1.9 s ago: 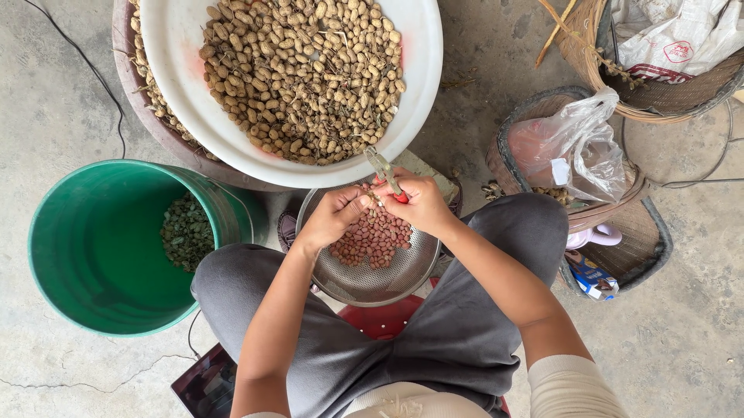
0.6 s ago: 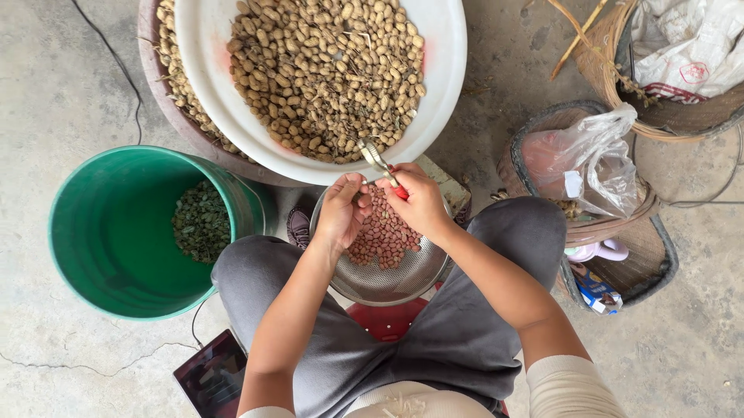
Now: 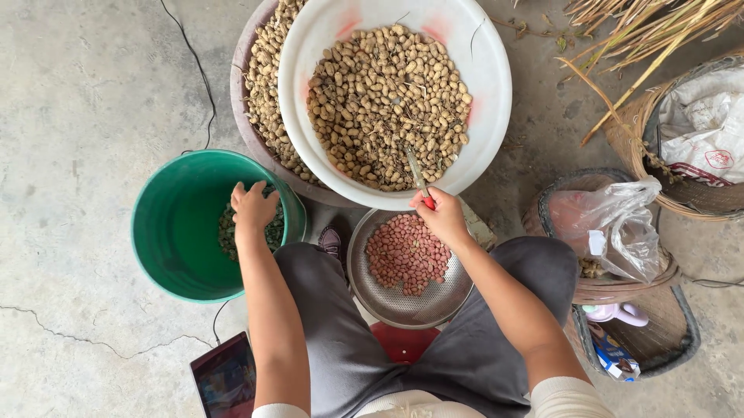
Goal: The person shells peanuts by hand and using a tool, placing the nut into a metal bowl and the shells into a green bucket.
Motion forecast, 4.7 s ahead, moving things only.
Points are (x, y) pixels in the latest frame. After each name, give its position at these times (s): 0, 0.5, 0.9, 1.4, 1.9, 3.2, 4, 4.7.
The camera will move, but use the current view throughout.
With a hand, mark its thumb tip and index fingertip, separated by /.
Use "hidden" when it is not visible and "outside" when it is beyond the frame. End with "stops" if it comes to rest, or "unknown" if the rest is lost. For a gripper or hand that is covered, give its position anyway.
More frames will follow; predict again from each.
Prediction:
red-handled peanut shelling pliers: (422, 185) (441, 179) stops
left hand: (277, 193)/(261, 181) (385, 200)/(386, 188) (372, 188)/(379, 172) (370, 176)/(376, 168) (375, 172)/(383, 162) (374, 176)/(363, 171) (382, 164)/(381, 158) (378, 168)/(383, 163)
right hand: (417, 204)/(413, 203) (432, 199)/(433, 186) (434, 198)/(433, 186) (430, 195)/(427, 184) stops

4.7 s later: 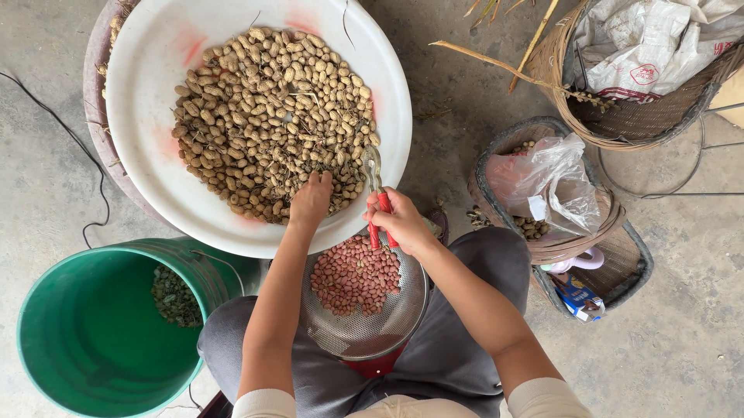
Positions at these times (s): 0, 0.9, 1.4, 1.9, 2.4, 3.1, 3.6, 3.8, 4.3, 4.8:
red-handled peanut shelling pliers: (378, 195) (377, 189) (378, 188) (378, 190) (367, 209) (359, 250) (352, 251) stops
handful of peanuts in shells: hidden (335, 195) (337, 200) (329, 199) (335, 241) (333, 260) stops
left hand: (318, 190)/(322, 182) (336, 182)/(339, 181) (343, 204)/(338, 204) (334, 200)/(338, 194) (342, 245)/(346, 248) (339, 267)/(337, 257) (336, 269)/(335, 253) (335, 270)/(336, 254) (338, 263)/(334, 251) (340, 263)/(336, 253)
right hand: (370, 214)/(370, 203) (370, 206)/(369, 196) (370, 206)/(370, 195) (373, 209)/(371, 197) (362, 231)/(356, 219) (363, 266)/(358, 259) (358, 269)/(368, 264) (357, 271)/(367, 263) (357, 267)/(348, 247) (356, 268)/(351, 255)

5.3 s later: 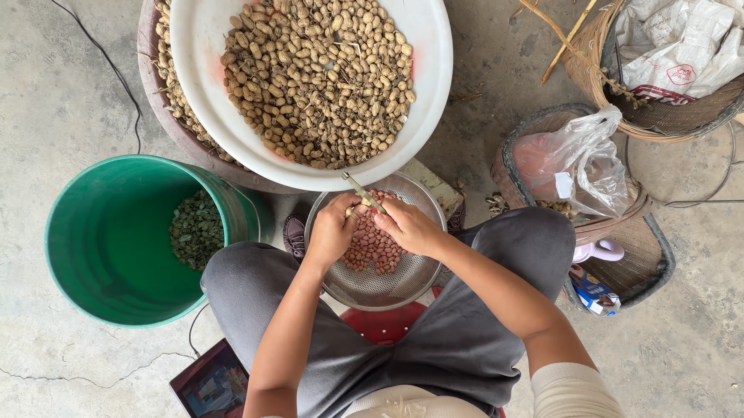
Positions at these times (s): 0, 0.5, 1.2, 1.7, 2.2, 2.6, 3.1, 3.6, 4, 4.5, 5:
red-handled peanut shelling pliers: (371, 201) (370, 202) (398, 187) (396, 186) (389, 191) (381, 201) (384, 194) (387, 174) (373, 183) (373, 177) (375, 186)
handful of peanuts in shells: (357, 208) (356, 209) (364, 203) (371, 206) (368, 210) (359, 214) (363, 213) (361, 200) (347, 194) (353, 206) (359, 219)
left hand: (364, 209)/(360, 201) (365, 207)/(360, 201) (370, 208)/(370, 200) (367, 215)/(371, 197) (375, 210)/(372, 201) (357, 222)/(370, 200) (370, 215)/(375, 198) (373, 200)/(374, 195) (358, 191)/(359, 189) (198, 201)/(186, 201) (363, 192)/(373, 183)
right hand: (376, 216)/(373, 210) (373, 218)/(378, 210) (380, 205)/(391, 206) (382, 207)/(380, 194) (382, 213)/(383, 201) (391, 213)/(385, 199) (387, 204)/(385, 196) (378, 194)/(381, 190) (365, 203)/(371, 191) (365, 197)/(369, 187) (369, 208)/(368, 196)

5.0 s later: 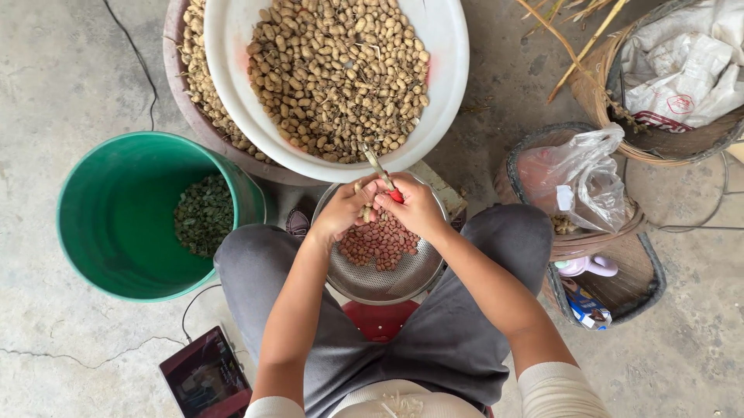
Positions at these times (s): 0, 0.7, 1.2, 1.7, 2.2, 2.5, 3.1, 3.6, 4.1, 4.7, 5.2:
red-handled peanut shelling pliers: (385, 178) (386, 165) (387, 168) (386, 162) (417, 174) (415, 180) (389, 203) (388, 197) (387, 198) (386, 193) (383, 192)
green plastic bucket: (153, 216) (170, 224) (179, 237) (159, 217) stops
handful of peanuts in shells: (366, 209) hidden hidden (362, 193) (385, 195) (378, 194) (367, 200) stops
left hand: (373, 183)/(382, 176) (265, 191)/(258, 201) (259, 204)/(257, 215) (372, 196)/(365, 203) (392, 200)/(389, 199) (386, 197)/(387, 192) (368, 203)/(370, 186) (376, 199)/(384, 208) (374, 203)/(383, 210) (374, 207)/(371, 191) (371, 198)/(376, 198)
right hand: (378, 198)/(377, 187) (381, 193)/(382, 189) (382, 192)/(384, 193) (379, 192)/(379, 186) (399, 197)/(402, 190) (401, 202)/(405, 202) (385, 224)/(399, 219) (379, 222)/(387, 217) (380, 215)/(396, 216) (380, 212)/(388, 211) (378, 210)/(381, 203)

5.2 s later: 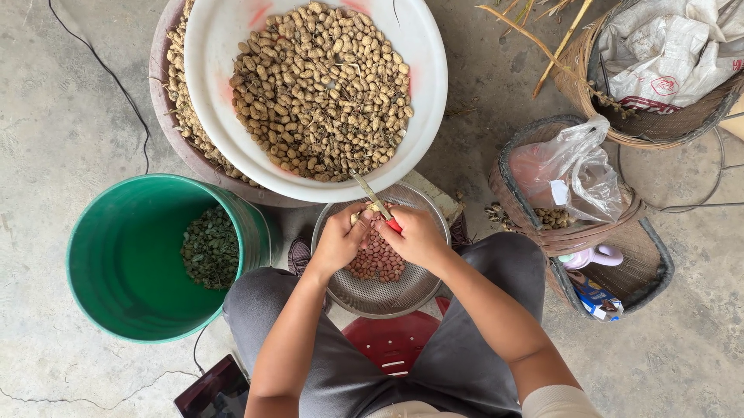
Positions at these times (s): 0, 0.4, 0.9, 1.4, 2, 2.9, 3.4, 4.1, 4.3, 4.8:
red-handled peanut shelling pliers: (380, 207) (380, 206) (379, 208) (378, 207) (376, 209) (373, 214) (372, 216) (378, 226) (386, 204) (389, 193)
handful of peanuts in shells: (364, 214) (365, 215) (366, 216) (367, 215) (365, 216) (361, 220) (358, 219) (358, 218) (353, 201) (371, 215)
left hand: (370, 214)/(374, 213) (373, 216)/(375, 211) (369, 222)/(368, 206) (373, 217)/(369, 209) (374, 215)/(368, 212) (372, 223)/(383, 207) (370, 222)/(382, 209) (367, 219)/(375, 212) (359, 202)/(365, 202) (367, 227)/(366, 206)
right hand: (378, 225)/(379, 218) (376, 224)/(382, 218) (377, 223)/(385, 223) (377, 223)/(384, 220) (377, 224)/(381, 214) (371, 233)/(385, 234) (366, 232)/(380, 231) (374, 235)/(372, 249) (377, 226)/(370, 221) (382, 215)/(381, 199)

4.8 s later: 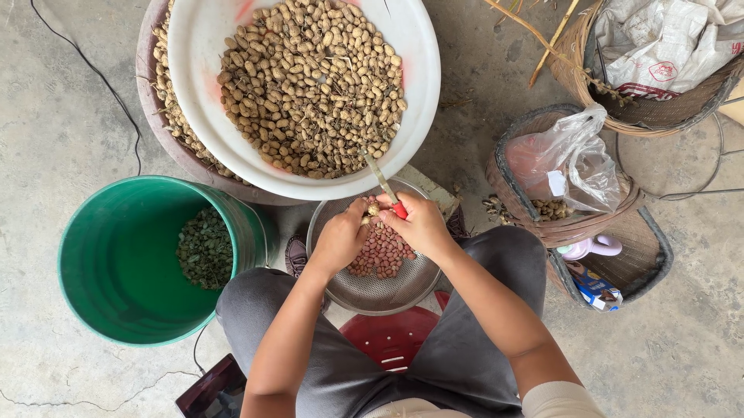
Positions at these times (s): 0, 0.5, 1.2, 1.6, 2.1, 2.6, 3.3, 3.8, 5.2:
red-handled peanut shelling pliers: (387, 189) (384, 190) (378, 200) (380, 200) (382, 195) (369, 207) (384, 196) (382, 196) (378, 191)
handful of peanuts in shells: (370, 212) (372, 210) (370, 220) (369, 220) (373, 215) (352, 237) (368, 213) stops
left hand: (366, 224)/(365, 203) (368, 221)/(370, 199) (370, 229)/(369, 219) (373, 226)/(371, 217) (367, 227)/(368, 208) (363, 210)/(371, 222) (371, 217)/(373, 200) (373, 209)/(372, 203) (370, 218)/(369, 199)
right hand: (380, 212)/(379, 195) (380, 211)/(377, 194) (377, 227)/(378, 213) (380, 224)/(384, 219) (382, 215)/(385, 204) (387, 218)/(381, 203) (381, 218)/(387, 206) (381, 210)/(384, 202) (382, 211)/(385, 195)

